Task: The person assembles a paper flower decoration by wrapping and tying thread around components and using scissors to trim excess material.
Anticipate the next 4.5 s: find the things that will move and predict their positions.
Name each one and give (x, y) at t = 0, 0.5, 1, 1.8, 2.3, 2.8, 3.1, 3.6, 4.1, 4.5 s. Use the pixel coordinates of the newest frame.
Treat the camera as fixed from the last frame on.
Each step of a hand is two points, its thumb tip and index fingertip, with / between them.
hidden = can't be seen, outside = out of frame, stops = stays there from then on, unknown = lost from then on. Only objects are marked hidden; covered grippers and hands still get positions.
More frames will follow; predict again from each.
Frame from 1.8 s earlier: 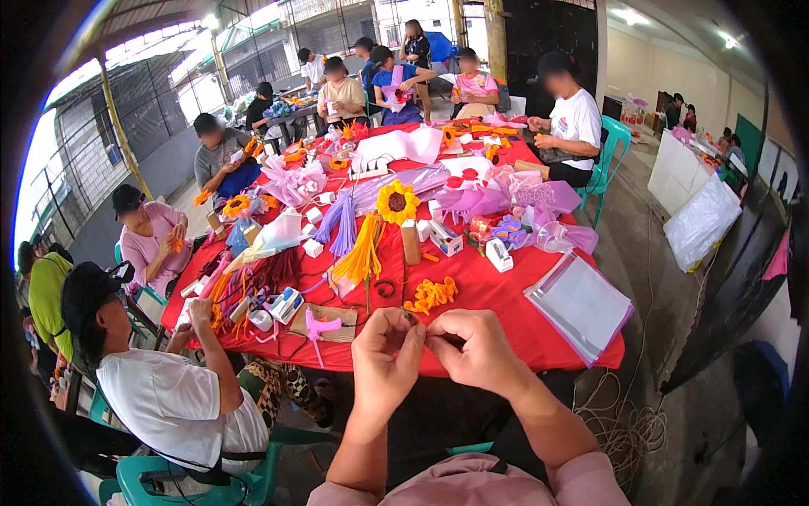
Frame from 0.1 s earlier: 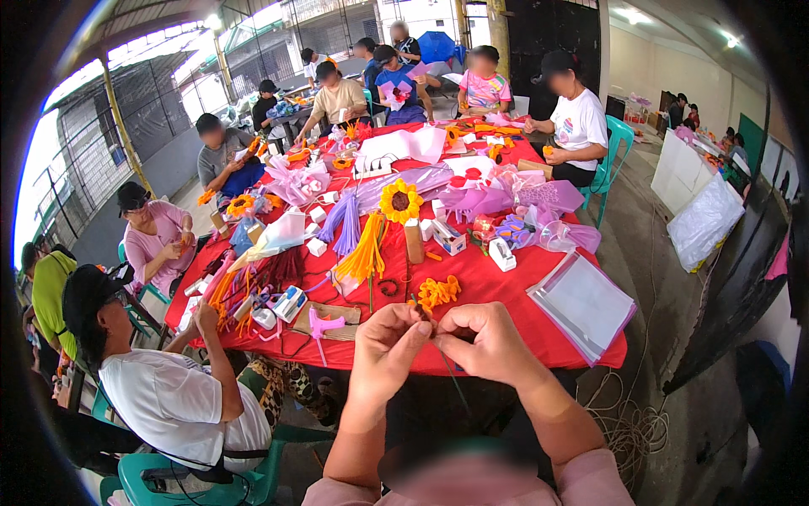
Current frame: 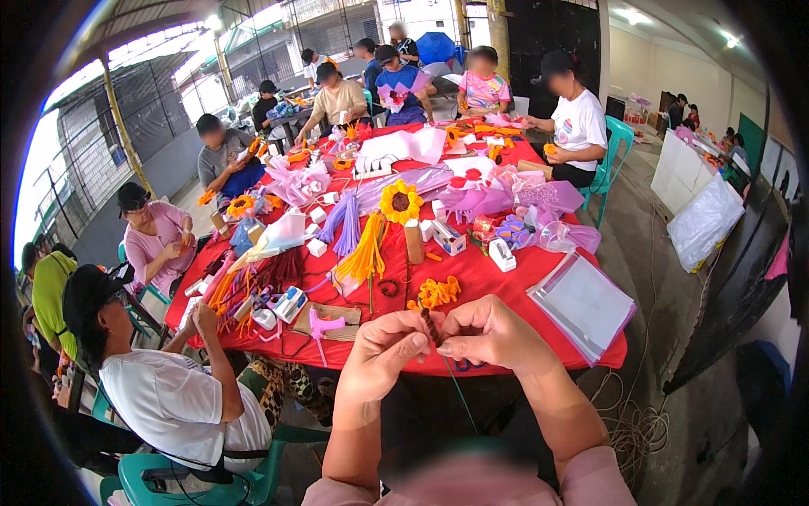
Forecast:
green stem wrapped with brown pipe cleaner: (436, 338) (428, 327) (424, 322) (405, 358) (411, 341) (403, 325) (415, 347) (418, 339) (412, 318) (423, 334)
left hand: (426, 335)/(428, 333) (425, 327)/(420, 325) (423, 316)/(413, 320) (415, 370)/(409, 363) (417, 349)/(400, 351) (405, 326)/(398, 341) (421, 351)/(414, 356) (422, 349)/(410, 351) (418, 324)/(408, 329) (425, 340)/(418, 336)
right hand: (442, 349)/(446, 352) (441, 338)/(443, 341) (437, 329)/(442, 327) (420, 370)/(421, 368) (424, 356)/(431, 351) (425, 343)/(433, 345) (429, 361)/(432, 356) (431, 353)/(435, 349) (430, 335)/(442, 338) (433, 346)/(437, 344)

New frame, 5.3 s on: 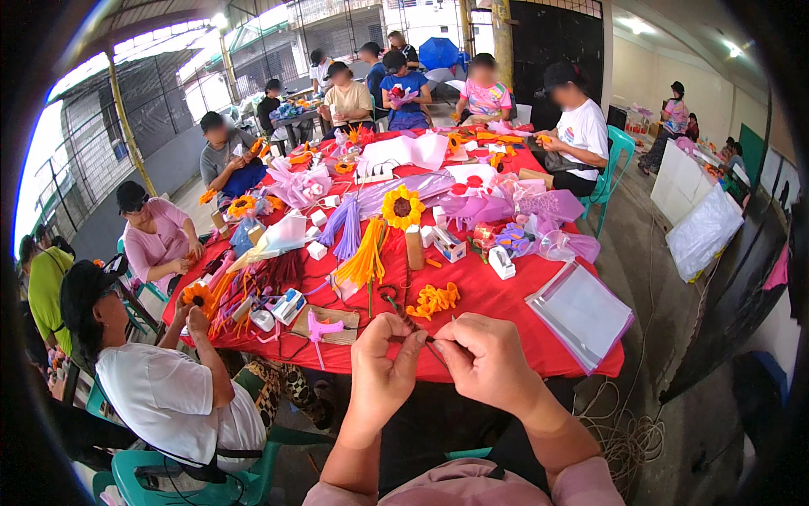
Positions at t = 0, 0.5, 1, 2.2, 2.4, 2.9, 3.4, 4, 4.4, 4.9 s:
green stem wrapped with brown pipe cleaner: (416, 330) (414, 327) (411, 325) (425, 325) (423, 319) (423, 342) (415, 325) (419, 352) (415, 348) (405, 323)
left hand: (417, 335)/(407, 339) (416, 329)/(406, 334) (414, 330)/(406, 336) (417, 316)/(410, 321) (420, 321)/(414, 325) (427, 351)/(421, 351) (418, 331)/(412, 334) (426, 362)/(420, 360) (420, 355)/(408, 360) (408, 330)/(401, 334)
right hand: (441, 343)/(445, 340) (433, 343)/(438, 336) (426, 342)/(431, 339) (438, 340)/(448, 340) (436, 341)/(444, 340) (434, 364)/(438, 359) (431, 354)/(438, 351) (428, 377)/(436, 375) (427, 371)/(435, 363) (420, 344)/(432, 347)

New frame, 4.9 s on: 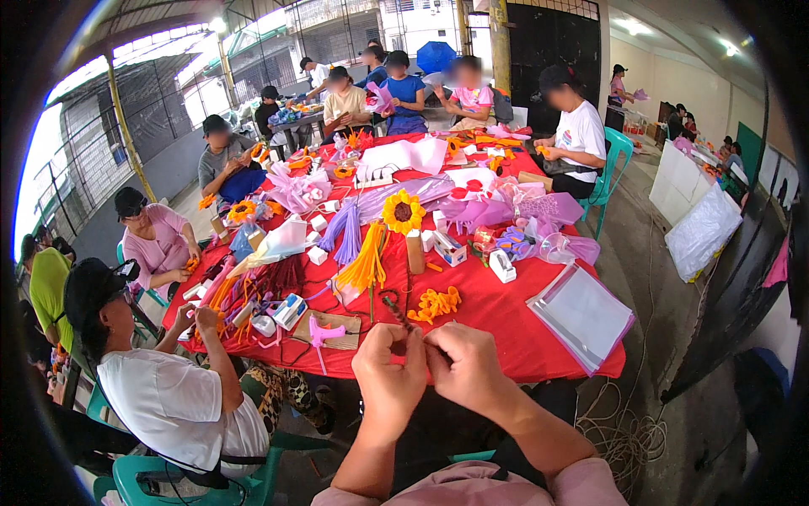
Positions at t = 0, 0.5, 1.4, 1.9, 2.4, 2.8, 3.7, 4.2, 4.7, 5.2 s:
green stem wrapped with brown pipe cleaner: (410, 328) (414, 339) (420, 322) (425, 339) (422, 335) (422, 324) (425, 341) (416, 321) (428, 352) (425, 333)
left hand: (413, 334)/(406, 339) (418, 347)/(411, 345) (423, 331)/(413, 333) (432, 349)/(424, 346) (426, 344)/(419, 343) (427, 332)/(415, 335) (431, 350)/(422, 350) (427, 332)/(416, 337) (435, 369)/(433, 362) (429, 344)/(423, 342)
right hand: (425, 349)/(437, 351) (431, 356)/(436, 354) (435, 344)/(439, 341) (439, 355)/(442, 351) (444, 347)/(443, 345) (437, 351)/(446, 349) (443, 359)/(444, 362) (438, 345)/(444, 344) (446, 371)/(446, 367) (440, 353)/(446, 347)

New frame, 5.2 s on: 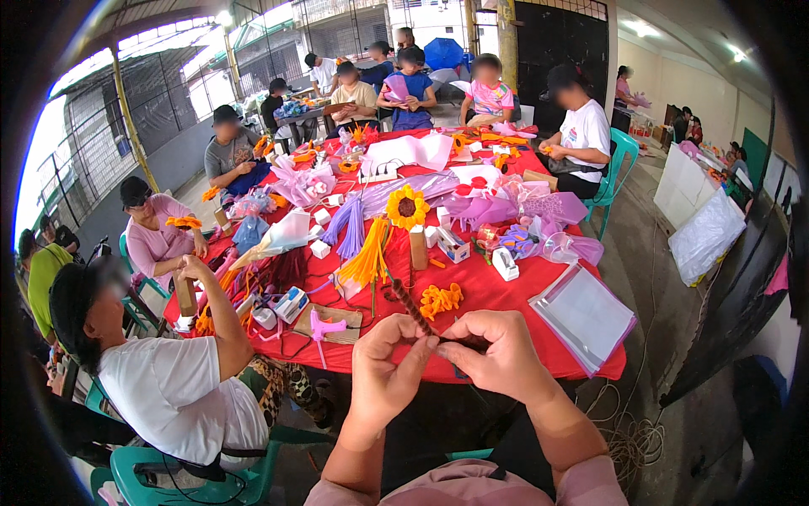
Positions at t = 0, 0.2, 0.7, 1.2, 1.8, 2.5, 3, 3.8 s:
green stem wrapped with brown pipe cleaner: (427, 329) (427, 320) (432, 328) (439, 338) (435, 320) (449, 322) (437, 323) (428, 325)
left hand: (431, 340)/(425, 338) (431, 332)/(423, 331) (439, 341)/(433, 342) (446, 354)/(439, 351) (444, 332)/(435, 332) (453, 335)/(448, 338) (446, 339)/(441, 341) (440, 344)/(431, 348)
right hand: (442, 350)/(448, 344) (446, 341)/(455, 342) (442, 352)/(446, 352) (451, 361)/(455, 362) (450, 340)/(456, 341) (461, 341)/(467, 341) (451, 344)/(457, 351) (447, 349)/(451, 346)

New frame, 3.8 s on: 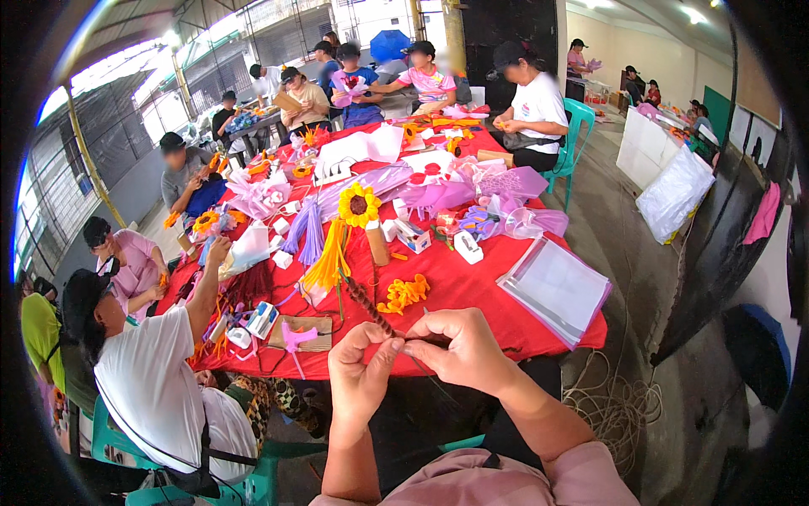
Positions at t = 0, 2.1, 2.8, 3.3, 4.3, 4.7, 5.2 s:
green stem wrapped with brown pipe cleaner: (384, 325) (408, 327) (389, 317) (383, 322) (387, 335) (387, 328) (401, 368)
left hand: (399, 342)/(391, 348) (400, 334)/(403, 328) (403, 336)/(401, 339) (396, 337)/(392, 338) (397, 341)/(389, 344) (395, 334)/(390, 340) (409, 380)/(407, 372)
right hand: (407, 347)/(410, 343) (421, 338)/(425, 342) (415, 339)/(418, 337) (407, 344)/(412, 341) (411, 355)/(423, 356) (410, 351)/(422, 353) (427, 391)/(420, 394)

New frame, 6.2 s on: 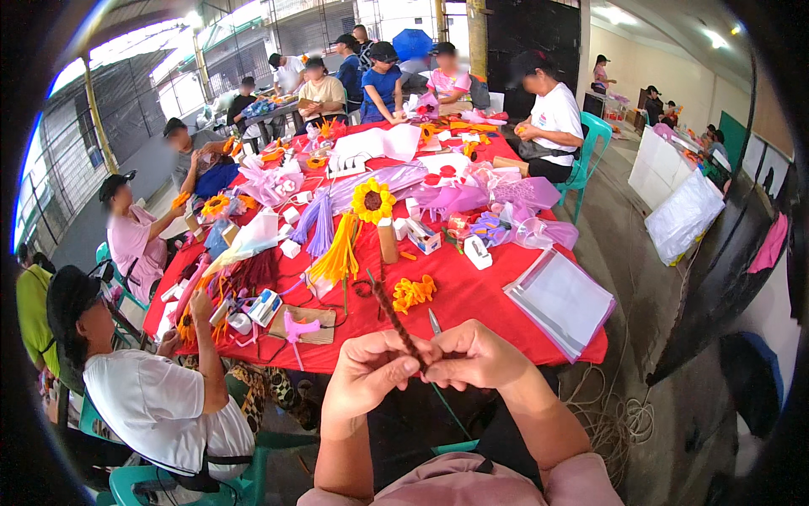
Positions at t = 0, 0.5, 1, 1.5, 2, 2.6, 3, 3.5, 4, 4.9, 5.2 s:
green stem wrapped with brown pipe cleaner: (412, 349) (406, 343) (391, 314) (417, 356) (392, 321) (405, 351) (394, 332) (388, 315) (402, 325) (397, 309) (409, 343)
left hand: (417, 358)/(418, 352) (414, 357)/(405, 357) (404, 325)/(395, 335) (419, 378)/(423, 367) (403, 327)/(393, 333) (418, 372)/(419, 366) (405, 345)/(394, 349) (402, 325)/(398, 336) (404, 334)/(401, 330) (405, 321)/(401, 326) (412, 361)/(412, 348)
right hand: (428, 375)/(430, 375) (427, 375)/(426, 375) (415, 346)/(425, 349) (436, 391)/(432, 387) (415, 348)/(418, 345) (429, 381)/(424, 381) (413, 365)/(416, 365) (412, 348)/(420, 346) (421, 352)/(421, 355) (415, 343)/(427, 348) (425, 373)/(424, 373)

